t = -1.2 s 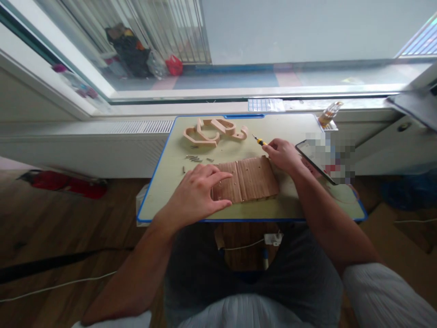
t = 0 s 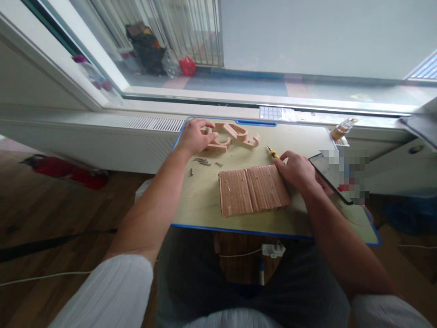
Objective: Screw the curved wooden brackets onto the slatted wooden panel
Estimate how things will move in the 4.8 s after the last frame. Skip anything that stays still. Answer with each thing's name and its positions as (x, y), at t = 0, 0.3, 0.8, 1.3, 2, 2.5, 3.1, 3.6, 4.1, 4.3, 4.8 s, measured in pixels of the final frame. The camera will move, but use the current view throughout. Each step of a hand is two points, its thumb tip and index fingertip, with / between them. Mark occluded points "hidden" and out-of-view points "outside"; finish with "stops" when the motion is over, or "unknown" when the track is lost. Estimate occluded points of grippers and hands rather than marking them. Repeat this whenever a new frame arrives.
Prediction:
curved wooden bracket: (213, 128) (211, 130) (213, 130) (215, 136) (218, 135) (219, 135) (221, 133) (231, 139) (234, 191) (235, 189) (239, 190)
left hand: (215, 136)/(214, 130) (215, 139)/(213, 135) (220, 152)/(221, 143) (216, 150)/(221, 144) (222, 147)/(218, 141) (226, 148)/(221, 143) (226, 142)/(223, 142) (233, 172)/(232, 169) (226, 224)/(234, 222) (222, 222)/(229, 218) (210, 194)/(216, 181)
right hand: (275, 160)/(279, 162) (275, 160)/(279, 163) (275, 158)/(279, 160) (275, 158)/(278, 160) (274, 158)/(277, 159) (261, 166)/(265, 167) (261, 167)/(266, 168) (268, 155)/(269, 156) (231, 174)/(233, 163) (231, 173)/(233, 163) (249, 203)/(254, 190)

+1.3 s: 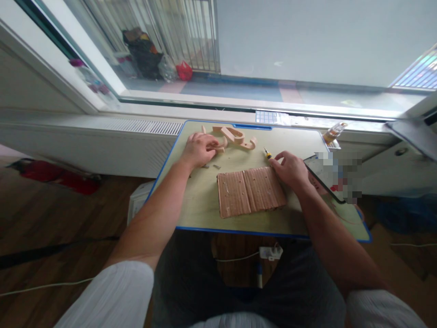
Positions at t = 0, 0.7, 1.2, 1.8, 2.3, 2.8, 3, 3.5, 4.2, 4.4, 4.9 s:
curved wooden bracket: (214, 138) (216, 138) (216, 138) (218, 136) (227, 142) (227, 193) (226, 191) (229, 192) (254, 181) (249, 181) (228, 183)
left hand: (214, 152)/(219, 146) (221, 149)/(216, 144) (224, 150)/(219, 146) (224, 144)/(222, 145) (231, 173)/(231, 170) (226, 224)/(233, 222) (222, 222)/(228, 218) (210, 195)/(215, 181) (222, 191)/(223, 174) (226, 192)/(226, 174) (216, 192)/(220, 179)
right hand: (271, 160)/(275, 162) (271, 159)/(274, 161) (258, 168)/(262, 168) (258, 168)/(263, 170) (265, 156)/(266, 157) (230, 175)/(232, 165) (230, 173)/(231, 164) (248, 202)/(252, 190) (269, 182)/(274, 177) (261, 173)/(262, 168) (235, 171)/(238, 170)

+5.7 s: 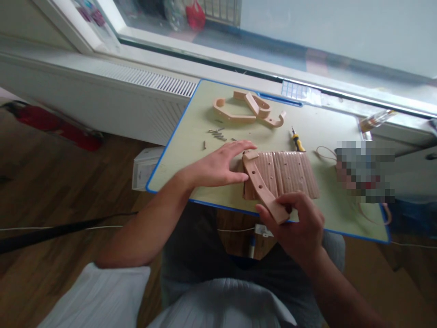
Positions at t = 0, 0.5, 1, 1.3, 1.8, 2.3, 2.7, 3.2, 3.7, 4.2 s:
curved wooden bracket: (262, 185) (267, 183) (259, 184) (257, 182) (262, 179) (260, 179) (257, 180) (258, 181) (257, 173) (264, 168)
left hand: (247, 180)/(258, 151) (248, 185)/(255, 157) (248, 184)/(254, 154) (248, 183)/(253, 154) (246, 183)/(254, 152) (245, 180)/(252, 153) (246, 181)/(250, 152) (237, 171)/(249, 149) (233, 154)/(237, 153) (240, 165)/(248, 151)
right hand: (260, 205)/(277, 206) (265, 199)/(267, 193) (254, 200)/(257, 196) (252, 198)/(254, 195) (255, 195)/(258, 189) (252, 196)/(254, 191) (250, 196)/(253, 194) (253, 206)/(257, 186) (306, 222)/(302, 201) (268, 178)/(261, 160)

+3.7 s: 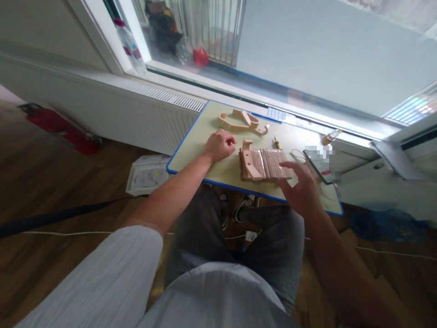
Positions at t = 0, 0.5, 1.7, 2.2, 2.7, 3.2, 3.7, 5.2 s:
slatted wooden panel: (266, 165) (264, 166) (265, 167) (262, 171) stops
metal screw: (233, 142) (233, 142) (233, 142) (233, 142) (237, 139) (251, 143) (252, 146) (253, 150)
left hand: (233, 147)/(236, 147) (237, 155)/(243, 146) (238, 156)/(241, 149) (233, 139)/(235, 138) (236, 138)/(236, 140) (254, 142)/(251, 141) (244, 143)/(241, 141) (252, 157)/(252, 144)
right hand: (278, 180)/(276, 167) (256, 160)/(252, 146) (254, 168)/(250, 154) (279, 141)/(283, 143) (279, 138)/(284, 138) (254, 139)/(252, 140) (254, 141)/(253, 143) (257, 146)/(256, 145)

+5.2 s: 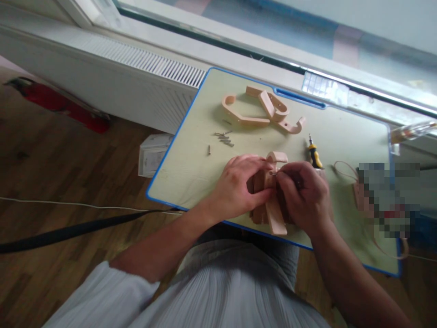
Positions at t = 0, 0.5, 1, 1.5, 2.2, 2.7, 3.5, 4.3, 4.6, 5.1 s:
metal screw: (274, 174) (269, 173) (267, 174) (270, 176) (271, 176) (266, 177) (265, 175) (264, 170) stops
left hand: (271, 193)/(274, 171) (264, 191)/(264, 167) (263, 192)/(264, 167) (266, 197)/(266, 169) (266, 198)/(266, 169) (262, 196)/(263, 168) (261, 192)/(263, 166) (263, 189)/(263, 164) stops
right hand: (282, 175)/(281, 177) (275, 176)/(274, 175) (273, 177)/(271, 175) (276, 177)/(274, 176) (275, 178)/(274, 176) (270, 179)/(268, 178) (271, 180)/(268, 177) (269, 172)/(267, 169) (266, 173)/(264, 171) (263, 174)/(261, 173)

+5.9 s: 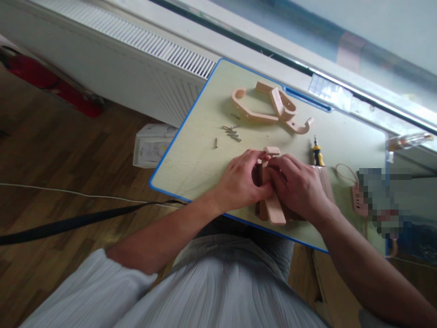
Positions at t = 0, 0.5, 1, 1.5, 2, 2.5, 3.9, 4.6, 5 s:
slatted wooden panel: (291, 197) (295, 198) (303, 199) stops
yellow and black screwdriver: (317, 155) (317, 155) (321, 155) (342, 133) (324, 166) (315, 162) (310, 159) (307, 158) (306, 161)
left hand: (270, 183)/(270, 160) (269, 184)/(273, 161) (273, 185)/(274, 166) (275, 185)/(277, 164) (278, 175)/(280, 167) (277, 172)/(278, 167) stops
right hand: (272, 170)/(267, 169) (274, 174)/(270, 171) (322, 154)/(329, 154) (343, 145)/(337, 139) (330, 172)/(327, 164) (323, 168)/(316, 160) (314, 167)/(314, 161) (300, 161)/(305, 160) (302, 163)/(303, 162)

